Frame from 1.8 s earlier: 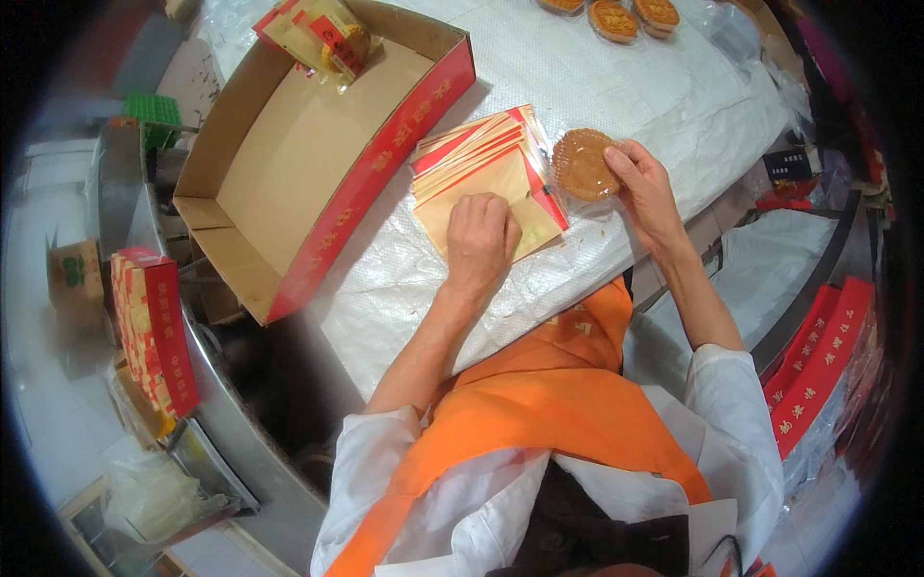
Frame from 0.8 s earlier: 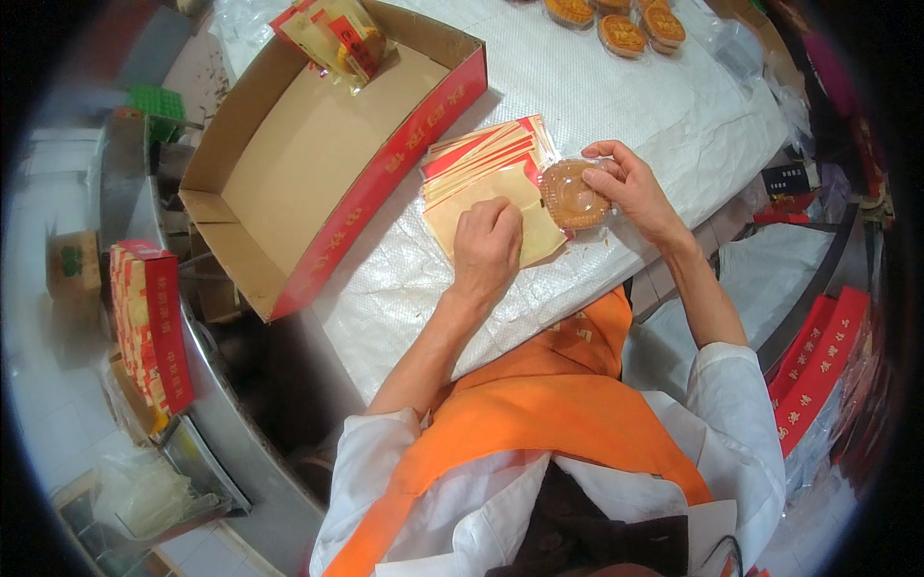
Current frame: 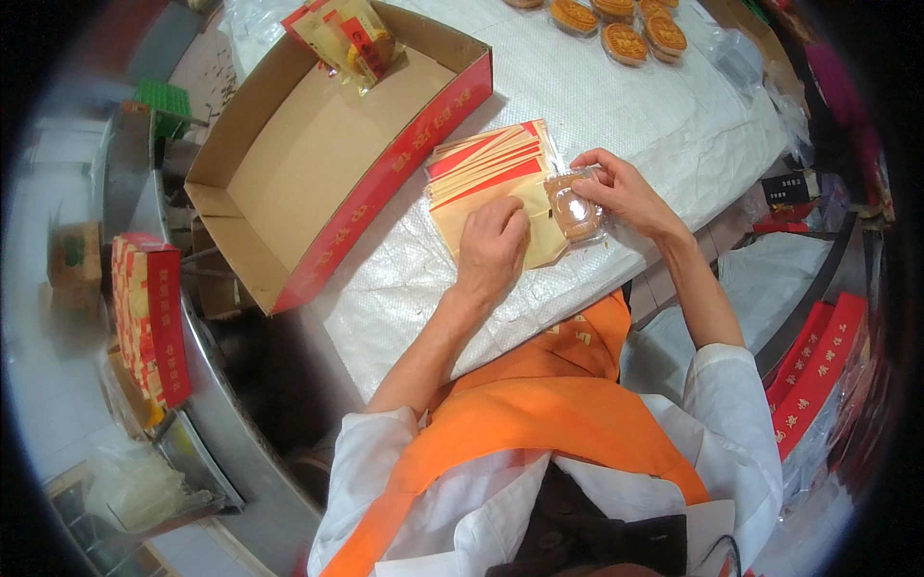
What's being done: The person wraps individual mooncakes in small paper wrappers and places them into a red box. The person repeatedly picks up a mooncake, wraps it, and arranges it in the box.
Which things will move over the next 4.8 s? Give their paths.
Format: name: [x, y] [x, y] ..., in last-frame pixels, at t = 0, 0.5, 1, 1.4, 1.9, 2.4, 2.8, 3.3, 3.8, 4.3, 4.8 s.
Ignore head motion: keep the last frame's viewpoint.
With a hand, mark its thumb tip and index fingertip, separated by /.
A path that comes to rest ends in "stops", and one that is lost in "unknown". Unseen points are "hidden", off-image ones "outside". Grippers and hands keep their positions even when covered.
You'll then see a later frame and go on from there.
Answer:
mooncake in clear tray: [572, 206] hidden hidden hidden [389, 59] [394, 53] stops
yellow and red wrapper: [502, 225] [520, 213] [559, 186] [365, 39] [366, 57] [369, 37] stops
mooncake in clear tray: [624, 43] [624, 43] [624, 43] [624, 43] [619, 43] [619, 108] [594, 176] [605, 178] [578, 200] [575, 210] hidden
red wrapper with black characters: hidden [502, 231] [502, 231] [502, 231] [502, 231] [502, 231] [502, 231] [502, 220] [498, 222] [511, 227] [523, 207]
left hand: [524, 229]/[521, 220] [531, 209]/[532, 199] [523, 160]/[528, 144] [395, 59]/[382, 43] [377, 79]/[352, 79] [497, 130]/[456, 75] [578, 178]/[563, 169] [526, 231]/[518, 211] [516, 233]/[516, 219] [518, 232]/[524, 216] [498, 189]/[503, 188]
right hand: [576, 186]/[573, 172] [568, 186]/[551, 173] [597, 205]/[582, 184] [604, 62]/[598, 34] [609, 67]/[620, 45] [650, 100]/[632, 93] [620, 165]/[604, 155] [629, 170]/[625, 164] [596, 183]/[594, 178] [578, 186]/[579, 173] [588, 223]/[581, 179]

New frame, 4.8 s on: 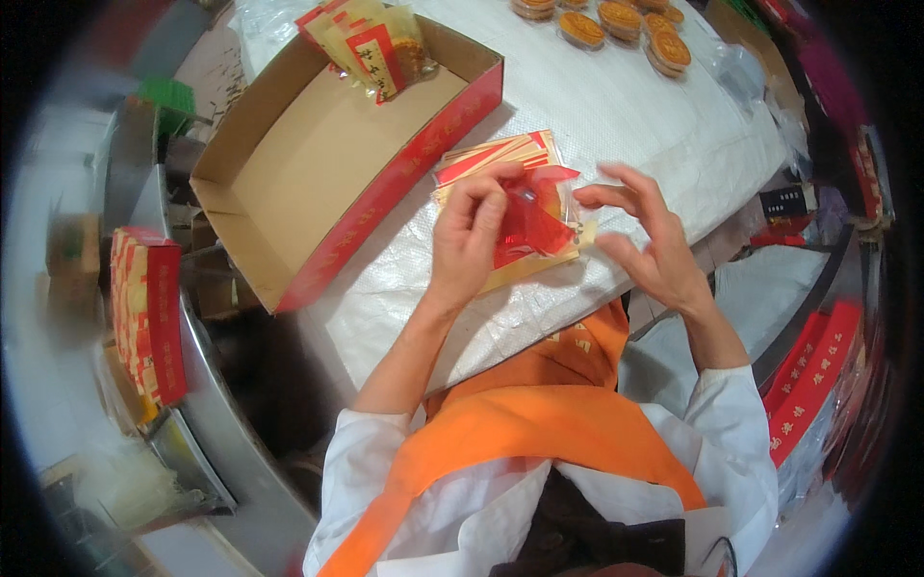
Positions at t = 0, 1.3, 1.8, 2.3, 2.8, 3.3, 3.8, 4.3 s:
red wrapper with black characters: [531, 215] [399, 65] [403, 58] stops
mooncake in clear tray: [582, 29] [575, 27] [597, 84] [623, 155] [627, 144] [623, 136] [613, 175] [587, 205]
yellow and red wrapper: [531, 267] [531, 267] [531, 267] [531, 267] [531, 267] [510, 225] [504, 229] [502, 229]
left hand: [507, 196]/[511, 196] [399, 79]/[374, 71] [425, 82]/[409, 63] [596, 177]/[613, 146] [610, 151]/[610, 139] [535, 222]/[534, 195] [523, 235]/[521, 232] [519, 238]/[518, 234]
right hand: [593, 232]/[587, 189] [567, 51]/[567, 26] [599, 110]/[592, 84] [632, 168]/[631, 142] [625, 175]/[626, 141] [635, 157]/[635, 131] [637, 174]/[629, 166] [607, 194]/[598, 190]

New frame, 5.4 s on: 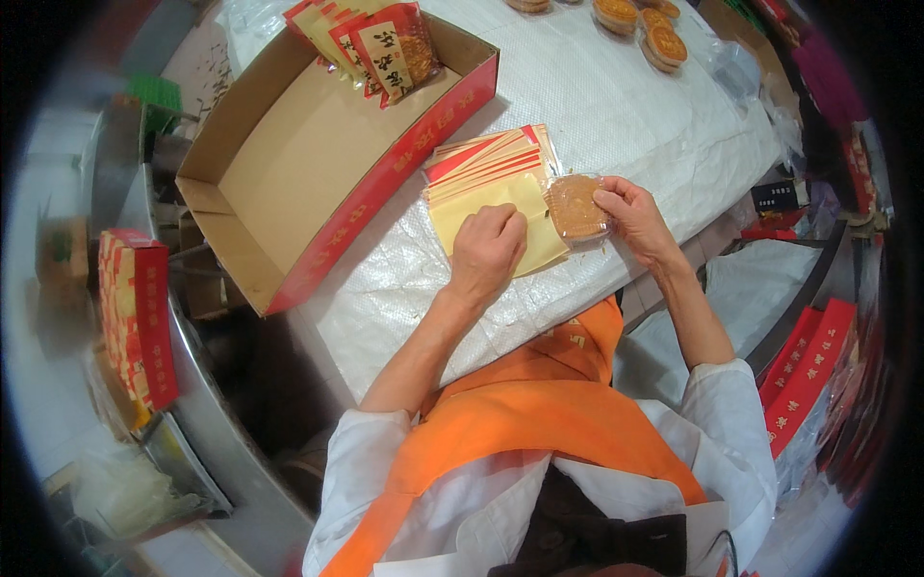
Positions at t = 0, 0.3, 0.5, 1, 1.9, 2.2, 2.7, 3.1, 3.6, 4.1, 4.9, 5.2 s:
yellow and red wrapper: [498, 228] [499, 226] [499, 226] [508, 230] [548, 131] [379, 12] [404, 67] [413, 59] stops
mooncake in clear tray: [666, 45] [666, 45] [666, 45] [666, 45] [666, 45] [665, 45] [665, 45] [669, 43] [596, 183] [621, 181] [577, 223] [580, 220]
left hand: [515, 234]/[519, 224] [516, 234]/[520, 224] [518, 232]/[519, 224] [526, 231]/[529, 219] [529, 163]/[524, 132] [420, 66]/[410, 48] [394, 95]/[370, 84] [396, 114]/[368, 79] [579, 209]/[567, 169] [533, 242]/[527, 213] [516, 234]/[519, 224] [529, 229]/[535, 218]
right hand: [595, 190]/[587, 188] [599, 193]/[590, 191] [600, 194]/[592, 191] [586, 200]/[581, 189] [584, 178]/[559, 162] [648, 23]/outside [650, 56]/[673, 38] [652, 43]/[678, 33] [639, 171]/[593, 152] [637, 178]/[631, 170] [585, 206]/[581, 199] [573, 199]/[565, 189]

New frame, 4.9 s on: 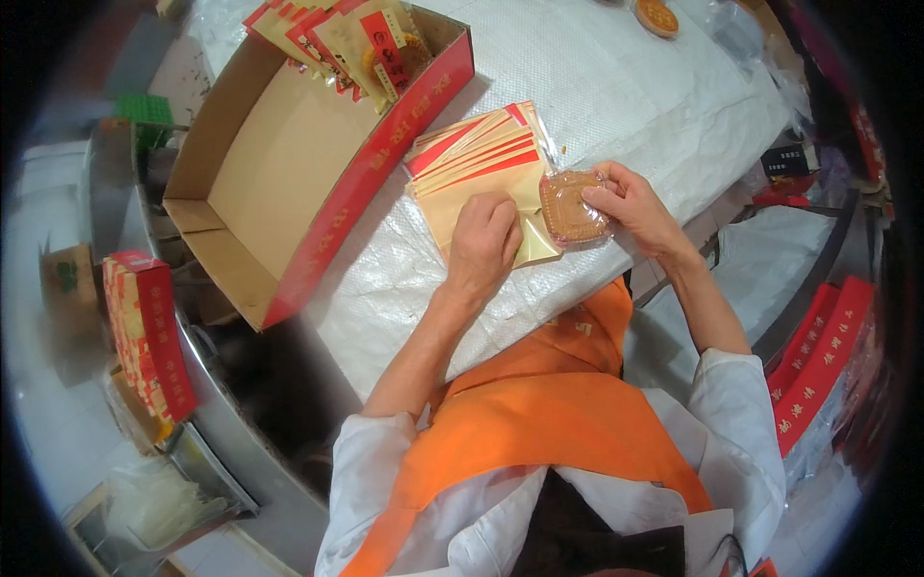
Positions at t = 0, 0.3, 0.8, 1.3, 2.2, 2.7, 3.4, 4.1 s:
yellow and red wrapper: [380, 49] [380, 49] [380, 49] [378, 49] [369, 39] [357, 37] stops
mooncake in clear tray: [575, 206] [578, 202] [526, 193] hidden hidden hidden hidden hidden
yellow and red wrapper: [488, 216] [502, 220] [503, 222] [503, 39] [394, 55] stops
mooncake in clear tray: [655, 17] [655, 17] [655, 17] [655, 17] [655, 17] [649, 19] [599, 140] [598, 172]
left hand: [511, 220]/[512, 210] [522, 216]/[527, 205] [462, 184]/[476, 186] [370, 52]/[352, 30] [394, 81]/[363, 25] [360, 67]/[326, 25] [571, 160]/[546, 129] [511, 218]/[510, 208]
right hand: [583, 186]/[579, 178] [568, 180]/[561, 169] [576, 249]/[565, 221] [585, 70]/[565, 43] [442, 54]/[427, 40] [635, 29]/[657, 13] [616, 160]/[612, 128] [615, 170]/[612, 154]

